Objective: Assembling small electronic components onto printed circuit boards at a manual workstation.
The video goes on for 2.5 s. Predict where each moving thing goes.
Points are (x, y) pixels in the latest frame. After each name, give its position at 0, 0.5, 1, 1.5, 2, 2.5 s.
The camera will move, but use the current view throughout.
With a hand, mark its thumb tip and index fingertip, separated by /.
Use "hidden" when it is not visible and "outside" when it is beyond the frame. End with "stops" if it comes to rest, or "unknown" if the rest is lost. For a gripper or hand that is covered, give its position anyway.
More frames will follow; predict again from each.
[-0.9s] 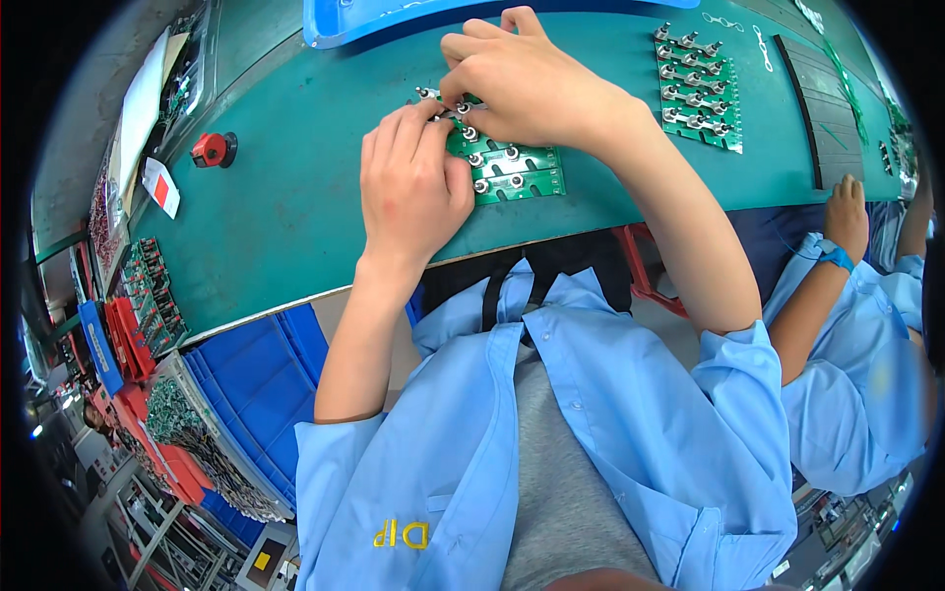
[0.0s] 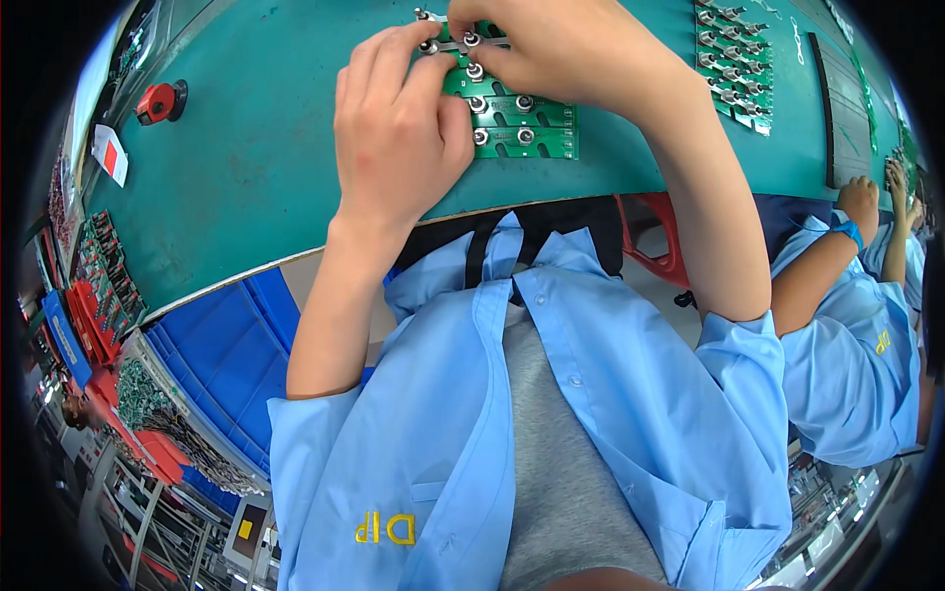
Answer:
silver three-hole metal bracket: (461, 43) (489, 44) (483, 52) (486, 52) stops
left hand: (439, 94)/(453, 56) (441, 97)/(455, 54) (432, 107)/(456, 55) (407, 105)/(436, 51) (447, 108)/(471, 56) (457, 113)/(466, 63)
right hand: (477, 62)/(480, 71) (510, 56)/(496, 46) (536, 53)/(526, 39) (508, 50)/(511, 50) (541, 64)/(546, 66) outside

